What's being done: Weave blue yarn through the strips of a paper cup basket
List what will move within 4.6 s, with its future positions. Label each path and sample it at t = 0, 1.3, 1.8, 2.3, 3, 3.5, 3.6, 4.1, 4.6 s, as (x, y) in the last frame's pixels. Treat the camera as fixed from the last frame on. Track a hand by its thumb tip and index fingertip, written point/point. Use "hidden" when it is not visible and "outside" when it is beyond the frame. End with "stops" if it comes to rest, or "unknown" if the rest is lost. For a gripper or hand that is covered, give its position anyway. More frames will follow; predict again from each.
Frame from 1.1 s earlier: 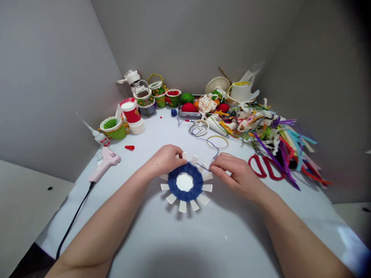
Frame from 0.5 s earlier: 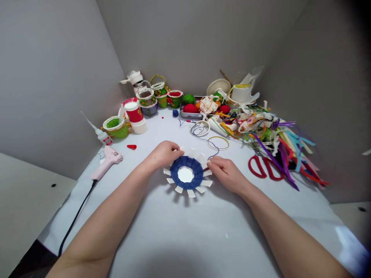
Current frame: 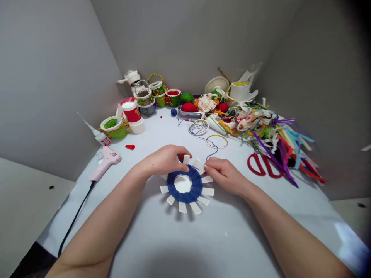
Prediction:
paper cup basket with blue weaving: (184, 184) (185, 181) (186, 177) (189, 195) (187, 185) (185, 182) (185, 178) (189, 181) (191, 198)
left hand: (188, 168)/(190, 160) (188, 160)/(183, 163) (187, 156)/(182, 161) (195, 177)/(195, 168) (191, 163)/(187, 165) (188, 160)/(184, 162) (186, 157)/(183, 160) (184, 160)/(182, 163) (195, 174)/(193, 176)
right hand: (206, 168)/(205, 178) (214, 165)/(211, 169) (206, 162)/(207, 177) (204, 170)/(208, 184) (211, 161)/(213, 168) (211, 167)/(212, 171) (211, 163)/(211, 169) (207, 161)/(208, 175) (205, 170)/(209, 185)

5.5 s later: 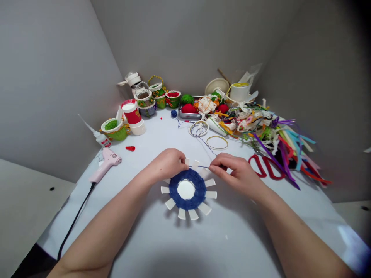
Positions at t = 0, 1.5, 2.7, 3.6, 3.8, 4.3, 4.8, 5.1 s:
paper cup basket with blue weaving: (187, 190) (185, 189) (185, 183) (183, 183) (184, 183) (185, 183) stops
left hand: (188, 167)/(184, 170) (189, 166)/(183, 170) (187, 170)/(186, 161) (186, 162)/(183, 164) (187, 162)/(184, 165) (187, 161)/(184, 164) (185, 161)/(182, 162) (186, 158)/(181, 164)
right hand: (212, 167)/(211, 172) (211, 164)/(215, 173) (204, 167)/(206, 179) (211, 165)/(213, 171) (212, 165)/(211, 170) (211, 170)/(214, 179) (204, 168)/(209, 184) (205, 166)/(209, 182)

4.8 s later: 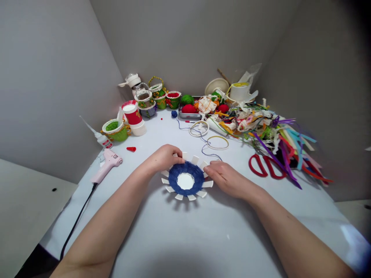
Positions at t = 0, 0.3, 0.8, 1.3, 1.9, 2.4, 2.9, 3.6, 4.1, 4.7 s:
paper cup basket with blue weaving: (186, 181) (187, 180) (191, 186) (190, 201) (188, 187) (187, 175) (186, 177) (189, 194) (189, 187) (188, 178)
blue yarn strand: (206, 154) (206, 154) (206, 153) (206, 154) (209, 152) (210, 151) (206, 152) (208, 152) (211, 147) (212, 148)
left hand: (185, 161)/(182, 162) (186, 158)/(181, 164) (188, 170)/(188, 166) (197, 183)/(197, 180) (191, 165)/(187, 168) (186, 156)/(183, 159) (185, 157)/(182, 160) (195, 174)/(190, 176) (191, 166)/(185, 169) (187, 156)/(182, 163)
right hand: (204, 168)/(210, 184) (205, 166)/(210, 182) (206, 164)/(212, 180) (201, 175)/(210, 189) (212, 164)/(213, 169) (211, 164)/(210, 170) (207, 164)/(216, 177) (206, 167)/(209, 178) (214, 165)/(215, 172) (208, 163)/(212, 176)

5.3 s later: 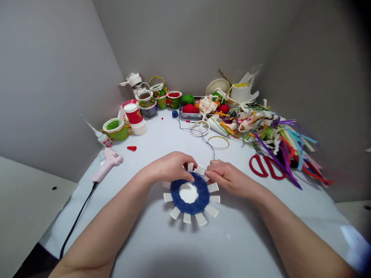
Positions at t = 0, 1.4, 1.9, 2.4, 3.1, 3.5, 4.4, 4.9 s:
paper cup basket with blue weaving: (189, 193) (186, 180) (186, 178) (188, 199) (189, 188) (186, 185) (188, 186) (192, 194)
blue yarn strand: (213, 151) (209, 145) (206, 148) (202, 151) (204, 149) stops
left hand: (194, 178)/(196, 169) (189, 160)/(184, 163) (186, 161)/(183, 162) (195, 182)/(201, 169) (193, 167)/(188, 170) (188, 164)/(184, 167) (188, 170)/(187, 161) (192, 172)/(192, 174)
right hand: (205, 173)/(209, 186) (216, 165)/(213, 172) (207, 163)/(209, 177) (204, 178)/(210, 192) (210, 165)/(213, 176) (213, 165)/(213, 170) (209, 170)/(213, 183) (208, 168)/(207, 179)

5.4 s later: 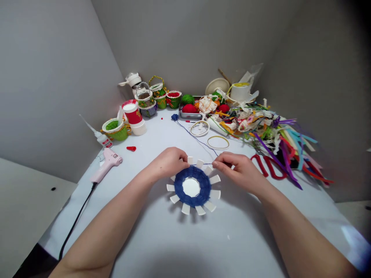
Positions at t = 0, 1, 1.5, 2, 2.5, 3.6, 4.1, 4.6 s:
paper cup basket with blue weaving: (191, 187) (191, 183) (193, 197) (196, 191) (193, 187) (188, 175) (188, 191) (190, 189)
left hand: (188, 165)/(186, 168) (185, 167)/(184, 166) (197, 180)/(196, 177) (200, 170)/(197, 172) (197, 165)/(193, 170) (186, 157)/(183, 160) (196, 178)/(197, 171) (197, 168)/(194, 172)
right hand: (214, 163)/(214, 170) (208, 165)/(212, 178) (204, 174)/(213, 185) (210, 164)/(215, 178) (211, 163)/(211, 174) (208, 163)/(213, 177) (206, 174)/(210, 186) (208, 167)/(209, 179)

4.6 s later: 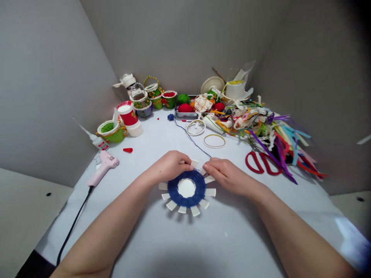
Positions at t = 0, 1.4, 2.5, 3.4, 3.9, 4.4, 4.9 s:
paper cup basket with blue weaving: (187, 188) (183, 183) (190, 189) (183, 185) (182, 178) (184, 182) (186, 192)
left hand: (193, 167)/(190, 171) (185, 160)/(183, 165) (189, 173)/(190, 162) (182, 163)/(180, 166) (179, 158)/(176, 161) (178, 165)/(179, 163) (191, 175)/(191, 174)
right hand: (204, 166)/(206, 178) (207, 170)/(204, 170) (204, 169)/(207, 178) (209, 165)/(208, 168) (209, 160)/(210, 171) (203, 163)/(207, 176) (201, 171)/(205, 181)

